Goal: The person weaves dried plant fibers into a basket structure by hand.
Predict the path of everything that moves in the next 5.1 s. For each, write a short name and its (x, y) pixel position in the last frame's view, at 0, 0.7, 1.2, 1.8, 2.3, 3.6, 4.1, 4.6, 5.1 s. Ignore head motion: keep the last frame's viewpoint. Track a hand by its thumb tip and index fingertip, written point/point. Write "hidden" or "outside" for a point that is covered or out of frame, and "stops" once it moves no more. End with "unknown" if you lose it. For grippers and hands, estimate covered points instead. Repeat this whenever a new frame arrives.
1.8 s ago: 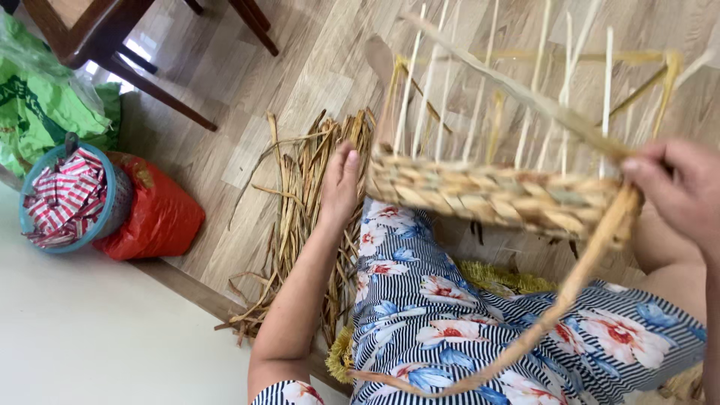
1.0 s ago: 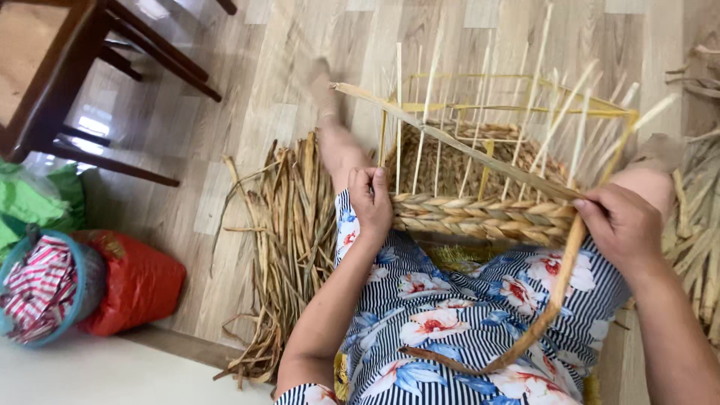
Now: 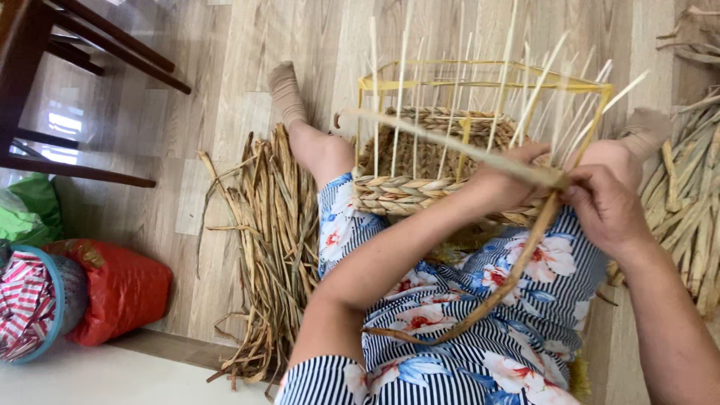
greenish-tan dried fiber strand: (461, 147) (426, 192) (461, 167) (484, 193) (407, 196) (458, 235) (405, 214) (390, 204) (397, 212)
long orange-tan dried fiber strand: (497, 295) (498, 307) (419, 218) (415, 220) (401, 220) (459, 98) (367, 192) (384, 217) (375, 226)
left hand: (546, 174)/(541, 169) (498, 206)/(505, 187) (517, 184)/(516, 175) (519, 212)/(521, 210) (488, 197)/(490, 184) (499, 192)/(483, 185) (512, 220)/(506, 204) (478, 209)/(473, 196) (473, 193)/(475, 180)
right hand: (568, 187)/(570, 176) (552, 182)/(550, 175) (556, 177)/(562, 169) (545, 199)/(537, 189) (527, 184)/(526, 180) (517, 192)/(521, 186) (497, 189)/(497, 184) (504, 179)/(501, 171) (480, 192)/(486, 182)

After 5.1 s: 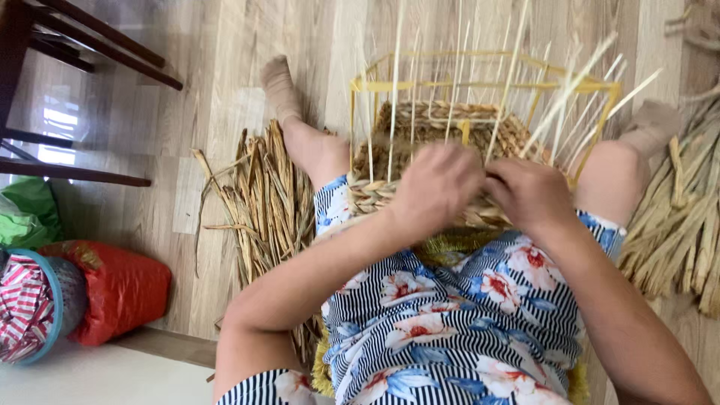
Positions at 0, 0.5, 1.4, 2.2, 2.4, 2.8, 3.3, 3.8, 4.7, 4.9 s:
greenish-tan dried fiber strand: (394, 205) (457, 140) (379, 203) (397, 198) (399, 199) (402, 201) (406, 203) (408, 244) (465, 149) (445, 175)
long orange-tan dried fiber strand: (371, 219) (366, 216) (357, 210) (470, 125) (570, 60) (534, 105) (419, 299) (403, 287) (424, 283) (424, 284)
left hand: (472, 184)/(474, 171) (491, 203)/(491, 198) (473, 197)/(470, 186) (457, 145)/(463, 124) (463, 147)/(469, 125) (437, 198)/(436, 191) (415, 205)/(425, 199) (428, 238)/(433, 230) (452, 187)/(451, 179) (441, 174)/(439, 156)
right hand: (480, 182)/(485, 172) (500, 173)/(504, 162) (490, 172)/(486, 161) (476, 156)/(479, 150) (473, 168)/(476, 168) (475, 163)/(479, 154) (368, 268)/(358, 256) (460, 185)/(458, 179) (478, 183)/(476, 174) (479, 183)/(479, 172)

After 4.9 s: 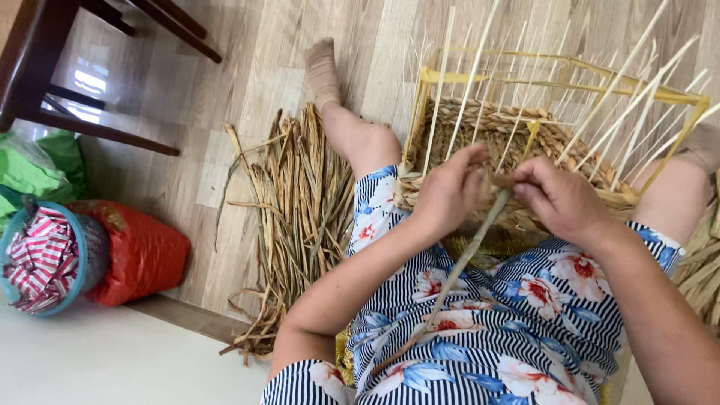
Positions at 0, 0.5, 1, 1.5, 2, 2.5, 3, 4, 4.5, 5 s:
partly woven basket with yellow frame: (523, 160) (524, 159) (519, 159) (489, 154) (484, 146) (484, 148) (496, 145) (522, 156) (523, 155) (535, 160)
greenish-tan dried fiber strand: (486, 174) (411, 175) (425, 177) (449, 184) (467, 184) (462, 183) (481, 174) (413, 187) (403, 202) hidden
long orange-tan dried fiber strand: (450, 281) (443, 280) (410, 254) (441, 245) (476, 245) (472, 245) (466, 248) (434, 262) (393, 210) (371, 216)
thick pale dried fiber strand: hidden hidden hidden hidden hidden (301, 187) (379, 207) (363, 203) (357, 213) (338, 215)
left hand: (485, 173)/(485, 155) (484, 191)/(489, 162) (467, 196)/(476, 176) (280, 193)/(281, 192) (310, 233)/(306, 228) (302, 197)/(296, 195) (354, 218)/(357, 199) (494, 187)/(494, 173) (471, 200)/(470, 186) (466, 180)/(468, 165)
right hand: (519, 186)/(520, 176) (498, 184)/(494, 177) (497, 173)/(493, 163) (518, 170)/(517, 161) (548, 189)/(544, 183) (544, 188)/(538, 186) (557, 189)/(558, 193) (503, 203)/(507, 203) (503, 163)/(507, 163) (477, 176)/(485, 177)

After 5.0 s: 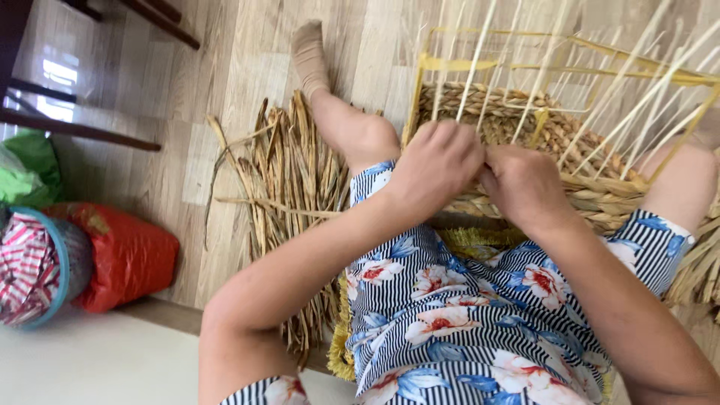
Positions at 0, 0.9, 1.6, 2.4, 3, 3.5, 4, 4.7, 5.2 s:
long orange-tan dried fiber strand: (362, 213) (316, 228) (337, 171) (417, 175) (417, 216) (338, 169) (393, 118) (393, 172) (332, 158)
thick pale dried fiber strand: (326, 214) (264, 203) (331, 193) (309, 146) (320, 197) (305, 203) (322, 200) (316, 219) (312, 189)
left hand: (461, 171)/(463, 154) (442, 184)/(444, 171) (406, 167)/(404, 154) (452, 201)/(455, 211) (418, 197)/(411, 173) (402, 167)/(408, 157) (415, 162)/(416, 156) (395, 177)/(391, 171) (406, 178)/(408, 158)
right hand: (472, 166)/(481, 165) (475, 158)/(470, 155) (446, 182)/(452, 167) (453, 164)/(459, 159) (452, 158)/(447, 150) (463, 148)/(468, 148) (431, 163)/(438, 165) (429, 152)/(429, 148) (431, 151)/(426, 146)

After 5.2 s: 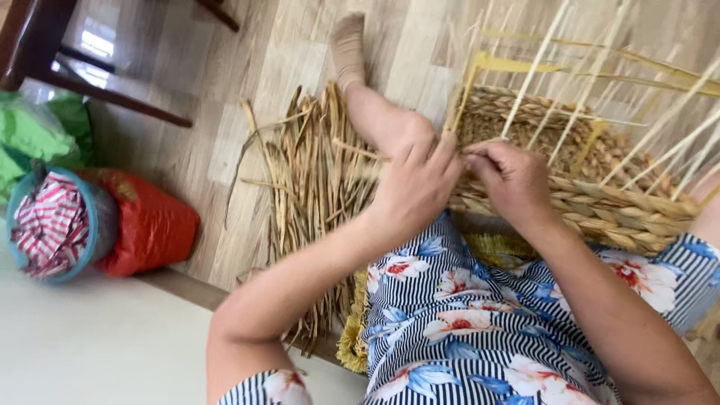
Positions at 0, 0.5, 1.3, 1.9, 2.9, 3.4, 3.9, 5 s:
partly woven basket with yellow frame: (576, 163) (583, 169) (570, 164) (559, 159) (560, 152) (565, 163) (570, 159) (564, 159)
long orange-tan dried fiber strand: (371, 154) (421, 194) (416, 186) (412, 178) (412, 174) (415, 175) (457, 133) (462, 191)
thick pale dried fiber strand: (349, 183) (311, 158) (475, 56) (491, 73) (571, 148) (564, 233) (501, 272) (564, 240)
left hand: (444, 181)/(447, 161) (374, 141)/(366, 141) (436, 129)/(441, 122) (373, 114)/(369, 117) (455, 214)/(448, 208) (426, 177)/(431, 173) (445, 147)/(440, 141) (460, 165)/(459, 161)
right hand: (471, 157)/(466, 151) (442, 172)/(449, 167) (444, 161)/(445, 160) (444, 156)/(445, 134) (485, 171)/(477, 171) (488, 215)/(484, 207) (454, 187)/(460, 188) (499, 212)/(513, 209)

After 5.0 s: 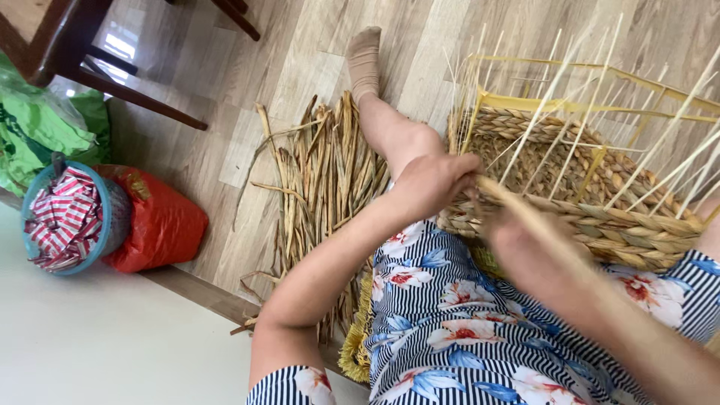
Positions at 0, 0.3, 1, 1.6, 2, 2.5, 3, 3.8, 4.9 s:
partly woven basket with yellow frame: (576, 180) (573, 184) (574, 186) (574, 184) (575, 180) (578, 188) (575, 184) (580, 191) (538, 172)
long orange-tan dried fiber strand: (475, 205) (487, 235) (491, 232) (493, 234) (494, 232) (487, 227) (526, 180) (504, 194) hidden
thick pale dried fiber strand: (574, 259) (604, 157) (600, 137) (610, 150) (591, 234) (603, 228) (633, 237) (537, 281) (564, 273)
left hand: (474, 180)/(473, 176) (472, 181)/(472, 170) (464, 182)/(461, 172) (479, 182)/(474, 181) (477, 175)/(468, 167) (486, 187)/(487, 183) (493, 192)/(489, 187) (491, 193)/(493, 183) (315, 182)/(316, 188)
right hand: (509, 228)/(523, 226) (496, 206)/(492, 210) (511, 216)/(505, 209) (546, 182)/(553, 171) (565, 307)/(562, 284) (502, 245)/(501, 238) (553, 185)/(559, 182) (511, 199)/(506, 190) (575, 209)/(596, 201)

